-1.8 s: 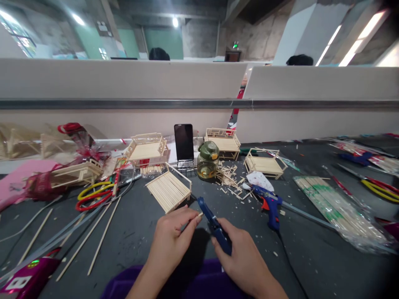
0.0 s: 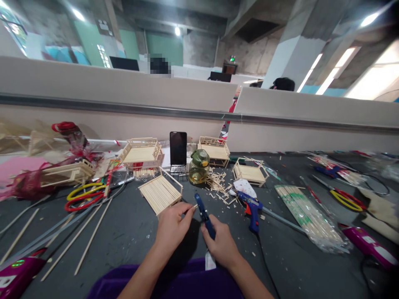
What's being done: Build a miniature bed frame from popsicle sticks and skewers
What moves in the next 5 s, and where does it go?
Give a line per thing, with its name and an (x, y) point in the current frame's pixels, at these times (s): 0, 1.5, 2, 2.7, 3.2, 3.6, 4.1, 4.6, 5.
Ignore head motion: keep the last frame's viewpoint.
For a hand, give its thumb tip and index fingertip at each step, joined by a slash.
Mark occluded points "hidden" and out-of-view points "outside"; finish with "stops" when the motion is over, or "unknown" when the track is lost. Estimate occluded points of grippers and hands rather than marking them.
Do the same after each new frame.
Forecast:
blue cutting pliers: (206, 218) (224, 225) stops
unfinished stick bed frame with one rail: (160, 194) (141, 195) (146, 197) (153, 197) (154, 197) (159, 197) (162, 199) (162, 195) (162, 195)
short wooden stick piece: (195, 207) hidden hidden hidden hidden hidden (175, 203) (173, 211) (176, 203)
left hand: (194, 208)/(197, 216) (131, 194)/(132, 192) (139, 194)/(139, 192) (149, 195)/(148, 193) (150, 195)/(150, 193) (158, 197)/(157, 196) (158, 204)/(158, 203) (169, 207)/(170, 211) (176, 205)/(179, 208)
right hand: (204, 226)/(205, 230) (180, 192)/(175, 190) (187, 186)/(186, 187) (208, 190)/(207, 192) (190, 207)/(187, 209) (179, 219)/(176, 220) (178, 203)/(175, 204) (175, 206)/(177, 201) (180, 201)/(180, 197)

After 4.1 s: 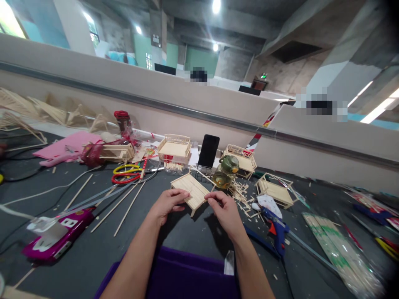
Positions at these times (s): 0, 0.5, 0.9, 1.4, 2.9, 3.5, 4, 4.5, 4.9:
unfinished stick bed frame with one rail: (191, 191) (191, 188) (191, 188) (191, 188) (191, 188) (191, 188) (193, 192) (198, 202) (198, 203)
short wooden stick piece: (206, 198) (205, 203) (209, 197) (211, 196) (214, 199) (213, 198) (213, 199) (198, 194) (188, 192)
left hand: (190, 194)/(188, 194) (204, 199)/(202, 203) (211, 198)/(211, 203) (212, 198)/(212, 205) (217, 204)/(219, 206) (213, 203)/(215, 211) (182, 180)/(182, 175) (183, 188)/(183, 190) (183, 191)/(183, 188)
right hand: (210, 197)/(206, 198) (208, 200)/(208, 196) (214, 196)/(212, 193) (212, 195)/(209, 197) (217, 193)/(212, 198) (215, 198)/(210, 202) (216, 195)/(213, 198) (210, 198)/(208, 203) (191, 195)/(189, 195)

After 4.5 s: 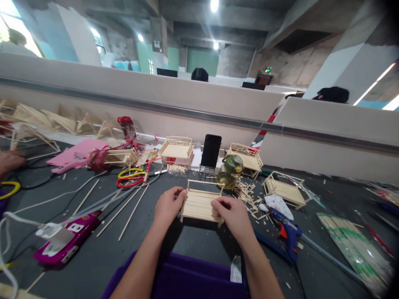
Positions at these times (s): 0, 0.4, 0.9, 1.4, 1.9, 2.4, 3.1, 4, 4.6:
short wooden stick piece: (200, 197) (190, 194) hidden hidden hidden hidden hidden hidden (199, 193)
left hand: (185, 190)/(186, 192) (186, 193)/(186, 190) (186, 197)/(186, 191) (179, 185)/(181, 184) (179, 184)/(174, 176) (179, 184)/(176, 177) (181, 185)/(180, 180) (184, 188)/(185, 184) (201, 194)/(202, 200)
right hand: (213, 200)/(211, 206) (193, 197)/(191, 197) (199, 195)/(196, 195) (257, 188)/(256, 190) (250, 189)/(248, 190) (243, 193)/(244, 191) (239, 196)/(235, 196) (199, 194)/(200, 201) (201, 186)/(200, 192)

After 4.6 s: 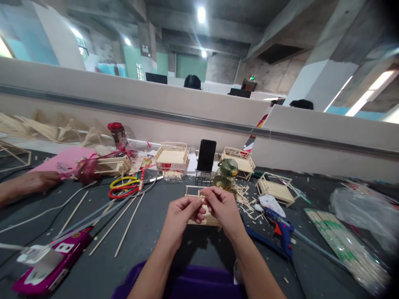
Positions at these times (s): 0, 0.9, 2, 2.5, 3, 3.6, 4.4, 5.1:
short wooden stick piece: (201, 199) (211, 211) (194, 191) (195, 192) (210, 208) (210, 210) (202, 200) (203, 201)
left hand: (203, 200)/(204, 206) (209, 205)/(212, 216) (199, 198)/(199, 199) (200, 198)/(200, 199) (211, 208)/(215, 216) (211, 208)/(213, 219) (206, 202)/(204, 207) (206, 203)/(204, 207)
right hand: (203, 192)/(201, 197) (209, 200)/(211, 206) (256, 194)/(254, 191) (255, 188)/(254, 188) (210, 203)/(212, 208) (209, 202)/(210, 210) (258, 194)/(254, 196) (256, 198)/(255, 200)

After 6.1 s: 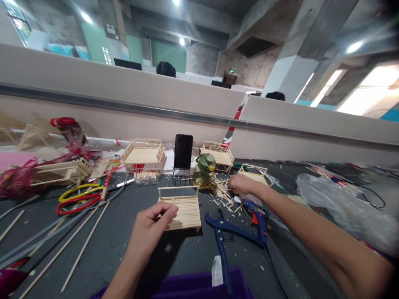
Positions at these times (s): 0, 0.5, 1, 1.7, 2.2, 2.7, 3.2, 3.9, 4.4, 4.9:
short wooden stick piece: (176, 205) (177, 208) (178, 213) (184, 218) (180, 213) (165, 201) (150, 195) (152, 194) (154, 196) (166, 204)
short wooden stick piece: hidden hidden hidden hidden hidden hidden hidden hidden (227, 178) (177, 209)
left hand: (179, 209)/(177, 213) (178, 208)/(182, 212) (180, 212)/(181, 224) (185, 221)/(188, 230) (181, 214)/(182, 208) (166, 203)/(167, 200) (154, 197)/(151, 193) (155, 197)/(154, 193) (158, 199)/(156, 195) (168, 205)/(171, 205)
right hand: (235, 189)/(234, 192) (217, 189)/(219, 193) (176, 211)/(182, 214) (184, 207)/(186, 213) (179, 205)/(183, 212) (231, 177)/(232, 181) (224, 179)/(224, 179) (218, 180)/(219, 177) (225, 177)/(225, 179) (176, 202)/(177, 203)

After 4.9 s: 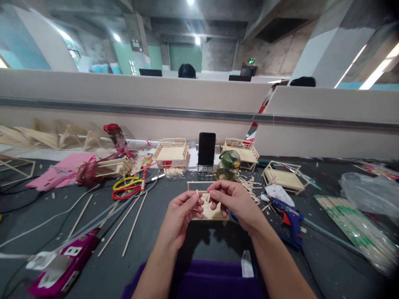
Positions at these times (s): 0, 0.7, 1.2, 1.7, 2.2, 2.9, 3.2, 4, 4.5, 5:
blue cutting pliers: (234, 220) (234, 220) (234, 220) (234, 220) (234, 220) (234, 220) (234, 220) (234, 220) (252, 221) (224, 203)
short wooden stick piece: (198, 194) (207, 200) (207, 201) (209, 201) (206, 196) (207, 199) (208, 197) (210, 198) (214, 202) (217, 206)
short wooden stick piece: (209, 198) (210, 204) (212, 206) (212, 202) (208, 199) (209, 200) (209, 199) (212, 199) (215, 203) (222, 205)
left hand: (200, 194)/(201, 195) (210, 202)/(211, 198) (211, 204)/(212, 198) (212, 204)/(213, 197) (208, 198)/(208, 197) (209, 200)/(209, 200) (207, 199)/(211, 198) (211, 200)/(211, 203) (214, 203)/(215, 208) (218, 209)/(222, 213)
right hand: (209, 191)/(208, 193) (209, 196)/(208, 197) (210, 196)/(208, 194) (212, 195)/(211, 195) (210, 192)/(210, 192) (211, 194)/(211, 199) (211, 192)/(212, 198) (271, 231)/(262, 229) (272, 234)/(268, 223) (222, 227)/(237, 195)

